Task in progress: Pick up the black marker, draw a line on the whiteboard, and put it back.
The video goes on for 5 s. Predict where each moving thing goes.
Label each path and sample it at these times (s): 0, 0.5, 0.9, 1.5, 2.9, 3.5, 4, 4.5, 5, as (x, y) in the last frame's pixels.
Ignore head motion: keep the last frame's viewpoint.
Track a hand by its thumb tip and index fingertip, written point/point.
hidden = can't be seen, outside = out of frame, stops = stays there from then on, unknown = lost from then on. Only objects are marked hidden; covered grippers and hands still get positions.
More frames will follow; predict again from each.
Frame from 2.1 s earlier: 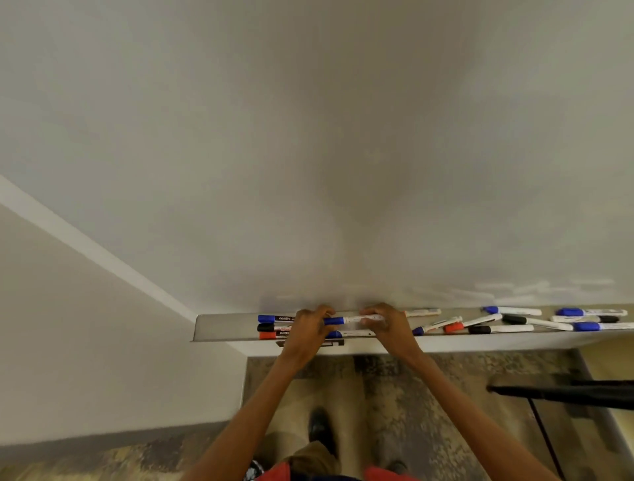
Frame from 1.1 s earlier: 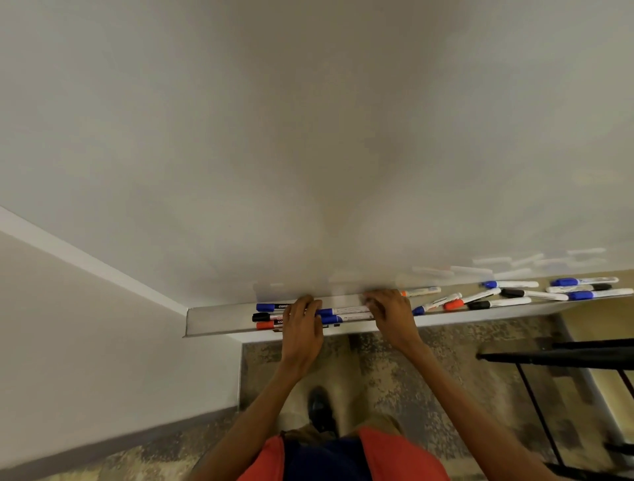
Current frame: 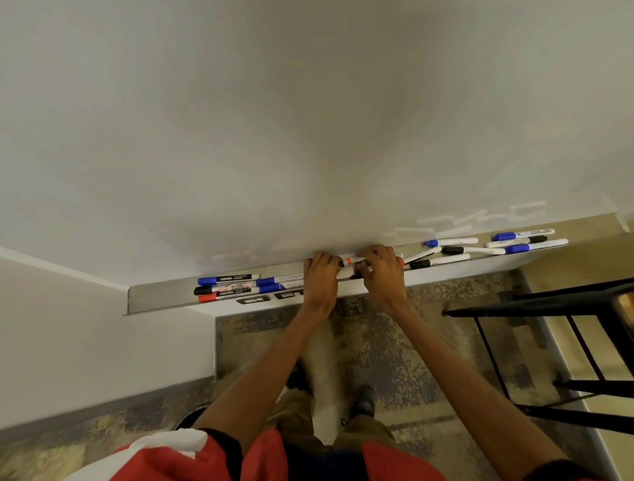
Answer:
black-tipped marker with orange band: (360, 260) (386, 249) (421, 175) hidden hidden hidden hidden hidden hidden
left hand: (333, 275)/(337, 266) (353, 258)/(361, 247) (370, 199)/(381, 186) unknown
right hand: (363, 268)/(362, 259) (381, 252)/(387, 246) (400, 177)/(388, 181) unknown

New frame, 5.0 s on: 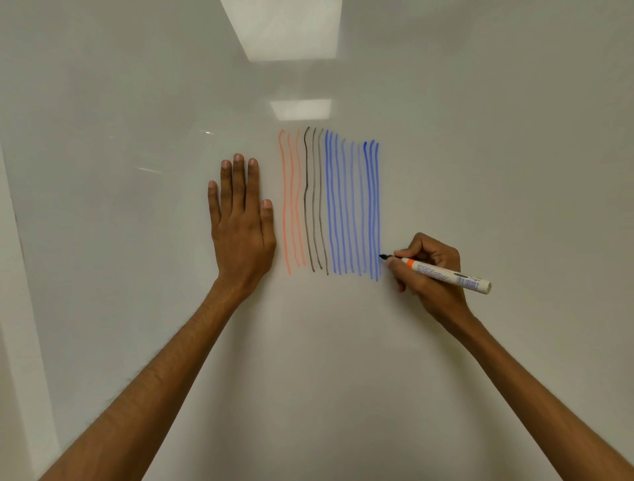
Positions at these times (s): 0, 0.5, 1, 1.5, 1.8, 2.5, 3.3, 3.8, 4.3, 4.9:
black-tipped marker with orange band: (437, 273) (435, 170) (435, 200) (436, 260) (438, 289) (450, 212) (450, 230) (452, 297) (437, 338) outside
left hand: (262, 199)/(244, 162) (262, 202)/(244, 163) (261, 202)/(243, 165) (261, 202)/(243, 165) (261, 203)/(243, 166) (261, 204)/(243, 166) (261, 205)/(243, 168) (260, 212)/(244, 175) (261, 291)/(241, 253) outside
right hand: (390, 260)/(403, 267) (395, 152)/(405, 158) (394, 182)/(401, 187) (395, 240)/(407, 250) (397, 269)/(410, 281) (408, 194)/(414, 193) (409, 215)/(413, 217) (408, 280)/(414, 284) (394, 322)/(400, 324) outside

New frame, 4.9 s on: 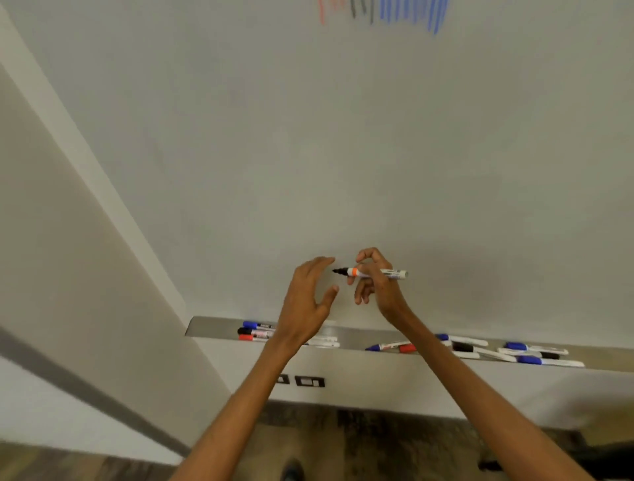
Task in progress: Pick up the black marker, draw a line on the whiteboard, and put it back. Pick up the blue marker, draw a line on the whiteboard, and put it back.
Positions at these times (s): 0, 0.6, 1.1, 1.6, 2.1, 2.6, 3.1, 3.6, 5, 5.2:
black-tipped marker with orange band: (371, 273) (270, 361) (184, 454) outside hidden hidden hidden hidden hidden hidden
uncapped blue-tipped white marker: (388, 345) (388, 345) (388, 345) (388, 345) (388, 345) (388, 345) (388, 345) (392, 343) (433, 265) (445, 223)
left hand: (337, 286)/(332, 258) (251, 379)/(256, 372) outside/(169, 474) outside (177, 450)/(179, 438) (266, 412)/(269, 403) (357, 350)/(357, 337) (370, 345)/(374, 343) (385, 266)/(386, 253) (374, 219)/(373, 204)
right hand: (355, 267)/(356, 266) (265, 352)/(267, 358) (193, 447)/(191, 440) outside/(153, 476) (202, 437)/(191, 430) (291, 387)/(286, 382) (393, 342)/(389, 338) (393, 351)/(389, 349) (411, 249)/(407, 264) (421, 208)/(416, 217)

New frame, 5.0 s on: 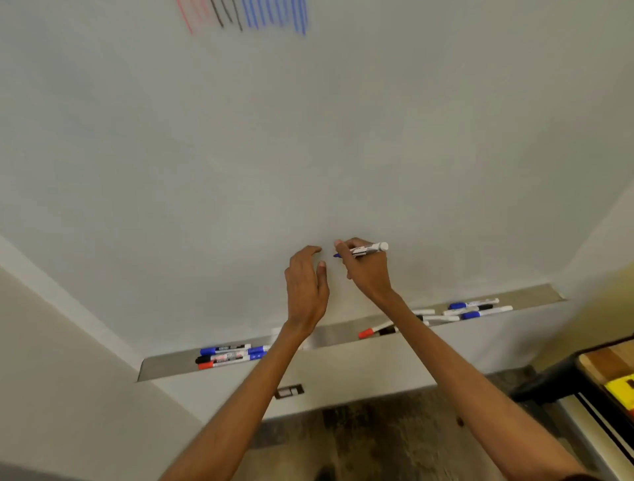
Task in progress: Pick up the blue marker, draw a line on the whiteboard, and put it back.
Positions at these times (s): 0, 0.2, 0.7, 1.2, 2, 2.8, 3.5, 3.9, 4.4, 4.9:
uncapped blue-tipped white marker: (362, 251) (361, 211) (377, 16) outside outside outside (360, 9) (366, 27) outside outside
left hand: (320, 262)/(319, 249) (296, 220)/(293, 206) outside outside outside outside outside outside outside outside
right hand: (339, 241)/(338, 256) (336, 201)/(334, 211) outside outside outside outside outside (320, 10)/(344, 21) outside outside

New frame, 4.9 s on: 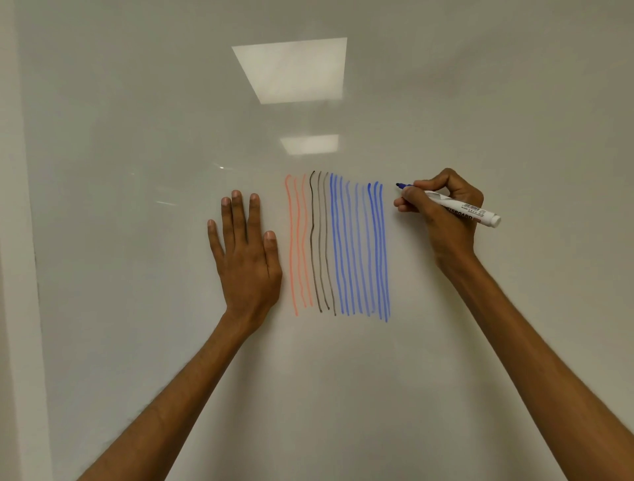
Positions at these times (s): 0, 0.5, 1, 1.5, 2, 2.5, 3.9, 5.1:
uncapped blue-tipped white marker: (450, 203) (446, 234) (448, 271) (450, 303) (449, 300) (450, 205) (454, 331) outside
left hand: (265, 232)/(246, 197) (265, 233)/(246, 198) (266, 234)/(245, 199) (265, 234)/(245, 199) (266, 235)/(246, 200) (266, 236)/(246, 201) (265, 242)/(245, 208) outside/(312, 480)
right hand: (407, 191)/(418, 194) (402, 223)/(413, 228) (404, 265)/(419, 274) (406, 305)/(421, 310) (404, 308)/(416, 309) (410, 195)/(425, 198) (414, 322)/(434, 328) outside

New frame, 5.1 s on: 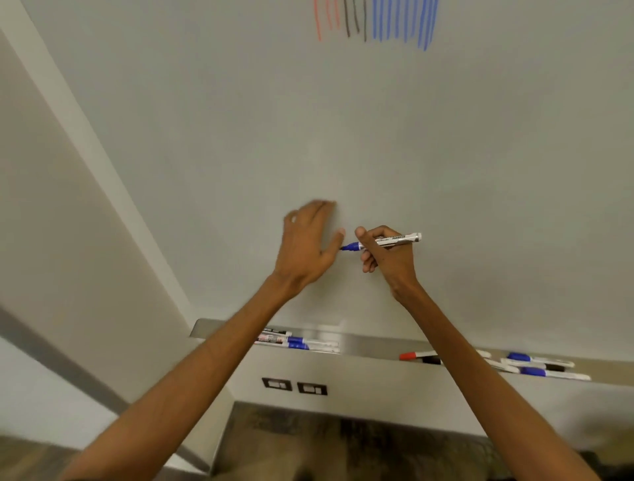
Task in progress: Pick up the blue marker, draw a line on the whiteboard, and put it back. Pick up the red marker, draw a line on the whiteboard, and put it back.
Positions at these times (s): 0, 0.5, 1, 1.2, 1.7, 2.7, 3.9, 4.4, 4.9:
uncapped blue-tipped white marker: (381, 243) (317, 292) (227, 378) (195, 413) outside hidden hidden hidden hidden
white marker with red cap: (422, 354) (422, 354) (422, 354) (422, 354) (422, 354) (422, 354) (422, 354) (423, 354) (399, 342)
left hand: (338, 231)/(330, 205) (302, 300)/(303, 298) (208, 391)/(212, 383) (174, 432)/(179, 424) outside (174, 429)/(164, 415) (399, 348)/(400, 340) (410, 354)/(410, 357) (392, 337)/(393, 342)
right hand: (359, 230)/(364, 245) (307, 284)/(306, 294) (227, 381)/(231, 375) (204, 416)/(195, 410) outside (196, 419)/(193, 401) (428, 353)/(423, 345) (426, 357)/(421, 350) (392, 337)/(389, 336)

